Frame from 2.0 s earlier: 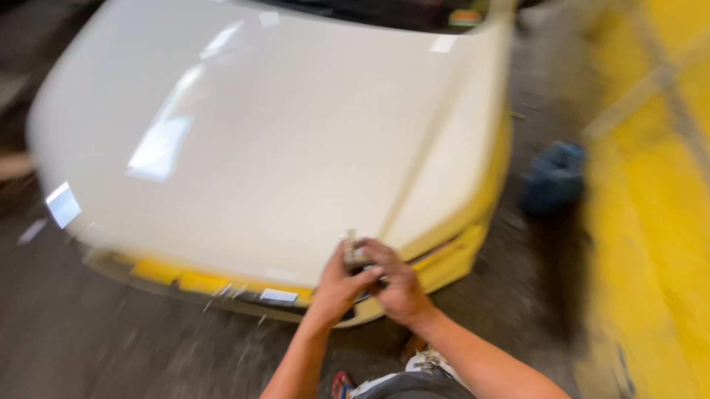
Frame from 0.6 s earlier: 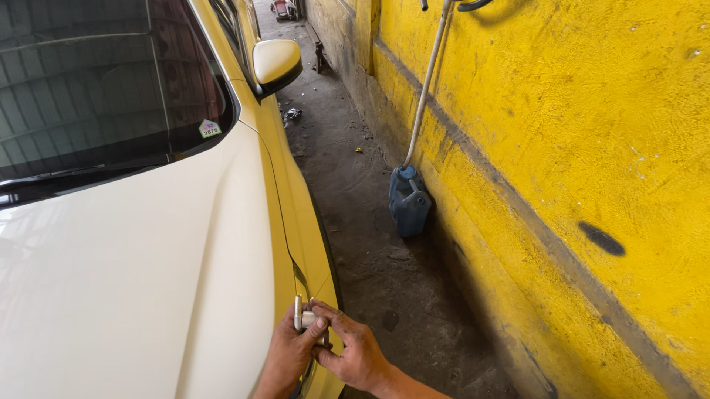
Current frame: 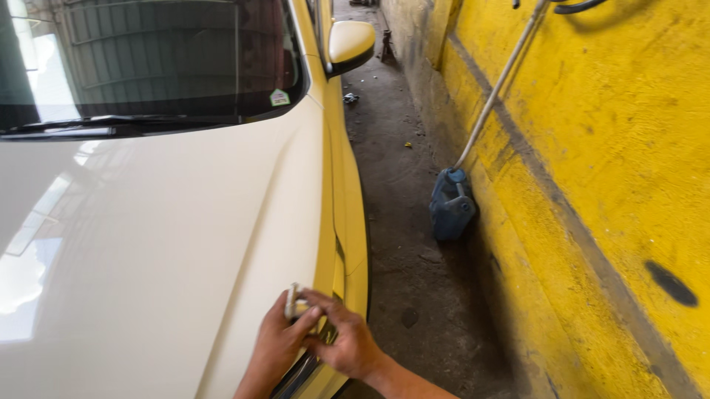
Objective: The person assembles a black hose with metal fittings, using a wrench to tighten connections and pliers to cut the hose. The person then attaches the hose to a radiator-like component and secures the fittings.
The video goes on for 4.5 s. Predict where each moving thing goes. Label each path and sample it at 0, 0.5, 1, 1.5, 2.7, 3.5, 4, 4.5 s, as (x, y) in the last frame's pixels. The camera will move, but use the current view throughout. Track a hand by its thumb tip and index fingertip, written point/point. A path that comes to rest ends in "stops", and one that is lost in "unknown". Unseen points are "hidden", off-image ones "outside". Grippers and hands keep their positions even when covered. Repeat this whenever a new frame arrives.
long bent metal pipe fitting with flange: (295, 305) outside outside (271, 324) outside hidden hidden outside
short metal elbow fitting: hidden outside (179, 368) (290, 303) outside hidden hidden outside
silver crimp sleeve: (303, 309) outside outside (285, 325) outside hidden hidden outside
left hand: (317, 309)/(311, 301) outside outside/(181, 387) (301, 322)/(296, 322) outside unknown
right hand: (299, 342)/(302, 290) outside (283, 362)/(281, 345) (407, 275)/(401, 278) outside outside outside outside

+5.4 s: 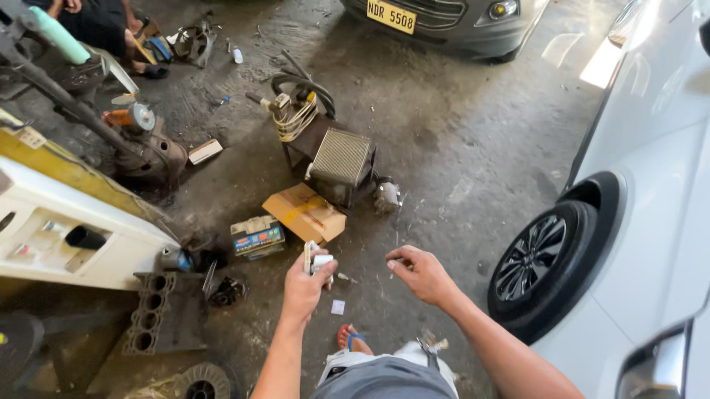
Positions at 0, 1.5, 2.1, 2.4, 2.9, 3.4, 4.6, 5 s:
black rubber hose: (302, 84) (286, 71) (308, 74) (349, 51) (393, 36) (381, 99) outside outside
long bent metal pipe fitting with flange: (309, 258) (266, 225) (263, 215) (262, 210) (319, 114) (338, 143) outside outside
short metal elbow fitting: hidden (264, 219) (267, 223) (265, 202) (331, 100) (358, 129) outside outside
silver crimp sleeve: (323, 262) (278, 222) (276, 212) (274, 208) (328, 116) (353, 148) outside outside
left hand: (335, 260)/(329, 252) (287, 209)/(278, 213) (283, 210)/(276, 213) (280, 197)/(274, 199) (335, 119)/(336, 114) (362, 154)/(364, 146) outside outside
right hand: (392, 263)/(391, 257) (310, 85)/(314, 86) (311, 69)/(315, 73) (361, 66)/(365, 71) (431, 60)/(428, 66) (405, 126)/(405, 133) (458, 284)/(461, 290) (418, 318)/(433, 296)

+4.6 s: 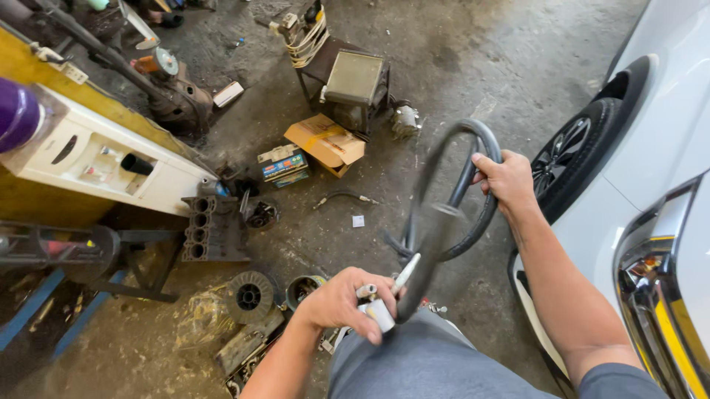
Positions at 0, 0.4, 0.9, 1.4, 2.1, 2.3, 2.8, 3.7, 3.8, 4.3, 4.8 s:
black rubber hose: (449, 199) (395, 233) (402, 248) (386, 261) (370, 221) (375, 273) (367, 285) (463, 209) (468, 191) (433, 138) (383, 100)
long bent metal pipe fitting with flange: (371, 295) (324, 235) (313, 184) (313, 226) (280, 215) (313, 214) (333, 211) (463, 167) (465, 149) (431, 103) (387, 75)
short metal elbow fitting: (406, 273) (337, 224) (326, 231) (319, 236) (270, 223) (304, 235) (321, 224) (495, 155) (497, 136) (451, 80) (388, 52)
silver crimp sleeve: (379, 316) (340, 253) (327, 191) (321, 230) (291, 219) (323, 215) (341, 211) (568, 132) (530, 145) (485, 108) (412, 88)
left hand: (375, 342)/(388, 316) (357, 270)/(355, 245) (336, 196)/(334, 192) (318, 227)/(335, 220) (283, 221)/(311, 207) (317, 210)/(339, 206) (334, 212)/(351, 206) (462, 156)/(479, 160) (462, 139)/(476, 137) (431, 92)/(441, 91) (381, 65)/(392, 72)
right hand: (474, 155)/(477, 162) (438, 194)/(452, 177) (489, 201)/(461, 222) (444, 246)/(425, 252) (368, 248)/(378, 210) (356, 254)/(367, 240) (347, 241)/(359, 228) (558, 112)/(547, 113) (510, 145)/(504, 143) (486, 95)/(474, 91) (407, 83)/(402, 90)

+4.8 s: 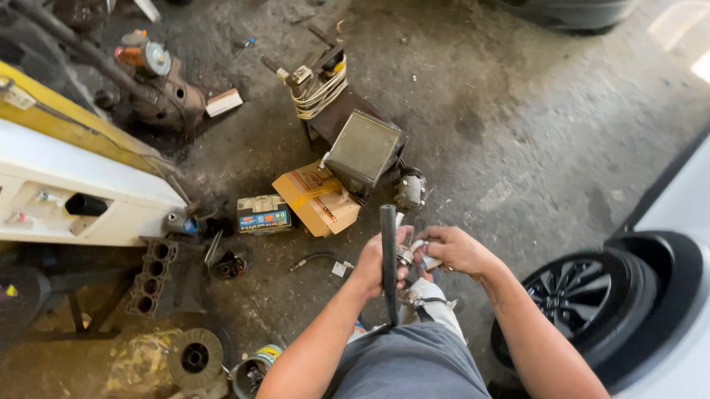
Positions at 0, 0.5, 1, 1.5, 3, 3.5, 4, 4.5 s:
black rubber hose: (389, 272) (359, 193) (362, 194) (367, 201) (362, 217) (366, 210) (358, 226) (398, 310)
long bent metal pipe fitting with flange: (402, 238) (335, 148) (341, 154) (346, 156) (360, 102) (370, 129) (383, 162) (427, 268)
short metal elbow fitting: (409, 253) (378, 185) (362, 150) stops
silver crimp sleeve: hidden hidden hidden hidden (360, 144) (361, 148) (361, 154) (392, 249)
silver crimp sleeve: (429, 260) (381, 161) (366, 163) hidden (365, 138) stops
left hand: (398, 230)/(409, 228) (335, 146)/(343, 157) (356, 158)/(346, 153) (363, 160)/(350, 158) (343, 189)/(330, 185) (359, 194)/(356, 181) (346, 199)/(338, 200) (391, 286)/(380, 276)
right hand: (425, 248)/(417, 247) (372, 156)/(377, 164) (361, 161)/(357, 160) (366, 170)/(357, 162) (372, 111)/(370, 111) (366, 156)/(368, 158) (364, 151)/(356, 144) (402, 258)/(384, 251)

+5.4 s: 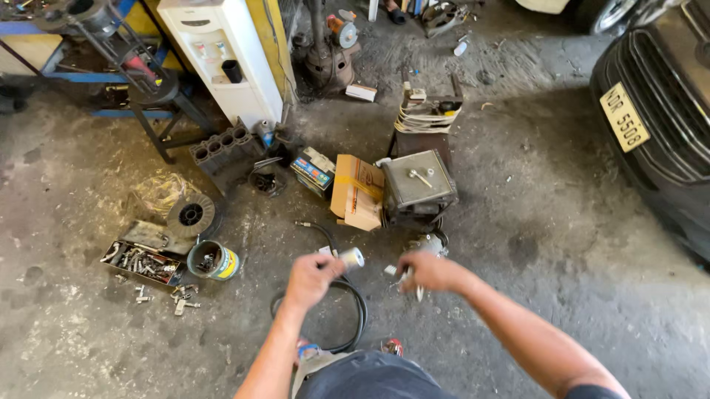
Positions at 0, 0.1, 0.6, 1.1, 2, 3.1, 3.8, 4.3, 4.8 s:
black rubber hose: (349, 299) (350, 295) (336, 303) (295, 300) (283, 327) (261, 337) (269, 309) (267, 290) (276, 285)
long bent metal pipe fitting with flange: (408, 279) (408, 260) (384, 289) (357, 277) (397, 321) (386, 345) outside (344, 385) (381, 326)
silver crimp sleeve: (352, 259) (342, 240) (367, 231) (331, 252) (351, 294) (335, 300) outside (317, 375) (336, 300)
left hand: (344, 265)/(339, 270) (337, 253)/(334, 254) (373, 254)/(371, 235) (320, 275)/(335, 231) (327, 315)/(356, 286) (309, 326)/(321, 276) outside (270, 385)/(280, 360) (295, 313)/(280, 284)
right hand: (397, 289)/(398, 273) (413, 256)/(411, 252) (398, 257)/(388, 256) (350, 286)/(358, 262) (389, 340)/(413, 346) (359, 312)/(366, 305) outside outside/(390, 385) (383, 307)/(406, 318)

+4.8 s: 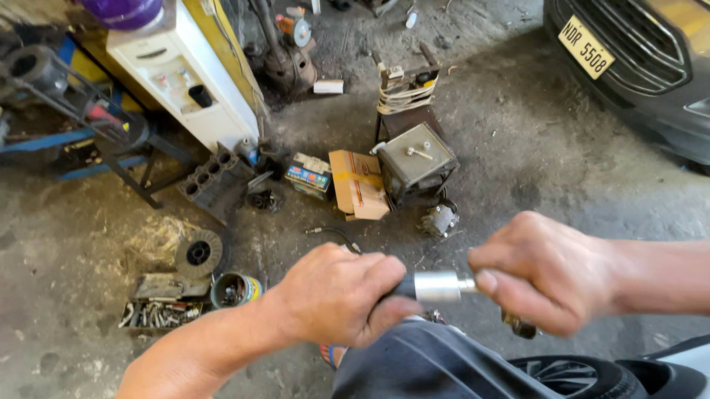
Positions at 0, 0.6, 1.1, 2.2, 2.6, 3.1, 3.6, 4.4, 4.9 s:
black rubber hose: (383, 288) (349, 287) (385, 317) (366, 318) (346, 292) (362, 292) (344, 298) (316, 305) (304, 287)
long bent metal pipe fitting with flange: (494, 297) (477, 192) (499, 277) (513, 306) (512, 214) (492, 206) (482, 241) (389, 88) (305, 85)
silver crimp sleeve: (437, 286) (414, 177) (459, 270) (458, 258) (449, 184) (427, 181) (413, 201) (335, 128) (276, 145)
left hand: (414, 309)/(385, 286) (401, 189)/(382, 189) (441, 295)/(395, 259) (441, 276)/(400, 244) (431, 220)/(410, 163) (420, 199)/(423, 165) (417, 221)/(405, 215) (352, 144)/(340, 129) (298, 164)/(281, 131)
right hand: (492, 279)/(514, 283) (455, 157)/(468, 183) (518, 286)/(534, 283) (486, 252)/(501, 271) (475, 167)/(489, 203) (455, 159)/(474, 197) (440, 200)/(454, 201) (439, 58)/(420, 90) (293, 230)/(305, 238)

